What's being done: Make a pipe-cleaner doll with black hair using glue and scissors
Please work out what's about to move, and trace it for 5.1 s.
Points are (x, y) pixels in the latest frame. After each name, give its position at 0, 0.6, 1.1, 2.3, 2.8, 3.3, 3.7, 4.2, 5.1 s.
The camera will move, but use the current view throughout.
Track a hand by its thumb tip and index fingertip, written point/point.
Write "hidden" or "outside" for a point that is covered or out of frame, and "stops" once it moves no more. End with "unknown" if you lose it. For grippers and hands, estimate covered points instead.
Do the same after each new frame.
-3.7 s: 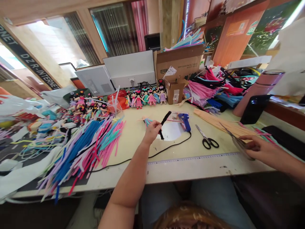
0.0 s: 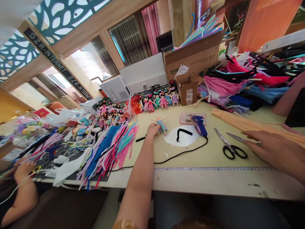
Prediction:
pipe-cleaner doll with black hair and blue skirt: (161, 126) (171, 126) (174, 126) (168, 125) (168, 126) (171, 128) (170, 127) (166, 128) (169, 133)
long black pipe cleaner: (182, 130) (182, 130) (182, 130) (182, 130) (182, 130) (182, 130) (182, 130) (182, 130) (181, 124)
left hand: (161, 125)/(161, 129) (169, 130)/(166, 129) (173, 131)/(169, 120) (169, 130)/(167, 124) (169, 128)/(168, 125) (170, 130)/(173, 125) (168, 128)/(171, 124) (167, 127)/(167, 125) (169, 133)/(164, 132)

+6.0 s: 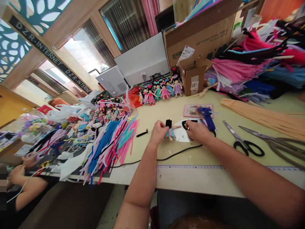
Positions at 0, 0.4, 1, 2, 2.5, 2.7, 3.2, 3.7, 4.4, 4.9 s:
long black pipe cleaner: (185, 123) (175, 118) (179, 128) (181, 120) (182, 121) (182, 120) (182, 118) (182, 118) (185, 117) (186, 117)
left hand: (168, 128)/(164, 128) (173, 125)/(171, 117) (177, 127)/(180, 127) (176, 126)/(177, 128) (176, 125)/(178, 125) (175, 125)/(177, 126) (174, 125)/(175, 129) (182, 129)/(180, 131) (182, 130)/(181, 131) (183, 131)/(183, 132)
right hand: (190, 129)/(187, 128) (182, 125)/(185, 123) (179, 126)/(181, 131) (182, 121)/(186, 123) (181, 123)/(183, 124) (183, 121)/(185, 123) (184, 120)/(187, 122) (181, 122)/(185, 123) (184, 118)/(188, 120) (185, 118)/(188, 119)

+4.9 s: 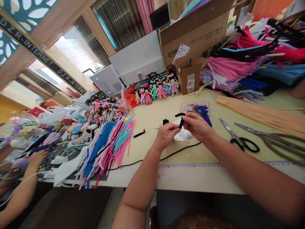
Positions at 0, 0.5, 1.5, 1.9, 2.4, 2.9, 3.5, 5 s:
pipe-cleaner doll with black hair and blue skirt: (166, 123) (166, 123) (166, 123) (166, 123) (166, 123) (166, 123) (166, 123) (166, 130)
long black pipe cleaner: (183, 116) (183, 116) (183, 115) (183, 115) (176, 125) (174, 126) (178, 131) (183, 126)
left hand: (180, 130)/(180, 131) (178, 130)/(181, 129) (178, 129)/(179, 129) (174, 125)/(174, 128) (173, 127)/(172, 129) (176, 128)/(173, 129) (180, 128)/(174, 129) (162, 125)/(159, 128)
right hand: (182, 117)/(185, 118) (183, 116)/(186, 117) (182, 116)/(185, 117) (182, 117)/(184, 118) (177, 125)/(178, 128) (177, 124)/(177, 124) (179, 125)/(178, 127) (185, 125)/(184, 127)

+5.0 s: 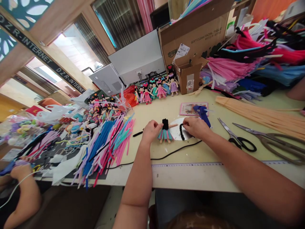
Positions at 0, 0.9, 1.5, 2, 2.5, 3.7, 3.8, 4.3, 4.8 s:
pipe-cleaner doll with black hair and blue skirt: (165, 130) (162, 124) (160, 124) (160, 123) (161, 122) (166, 121) stops
blue hot glue gun: (202, 113) (202, 113) (199, 122) (192, 105) (178, 107) (190, 115) (189, 115) (186, 116) (186, 117)
left hand: (162, 124)/(158, 127) (165, 125)/(161, 123) (166, 124)/(164, 123) (167, 124)/(164, 121) (167, 126)/(165, 120) (168, 127)/(167, 119) stops

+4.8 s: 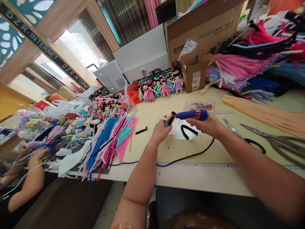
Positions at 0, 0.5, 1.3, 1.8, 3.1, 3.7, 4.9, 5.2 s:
blue hot glue gun: (195, 115) (195, 115) (196, 114) (197, 114) (198, 113) (199, 112) (201, 110) (202, 110)
right hand: (186, 119)/(188, 122) (186, 119)/(189, 122) (186, 118)/(190, 122) (186, 118)/(189, 121) (187, 117)/(191, 121) (188, 116)/(192, 120) (190, 115)/(195, 119) (190, 115)/(196, 120)

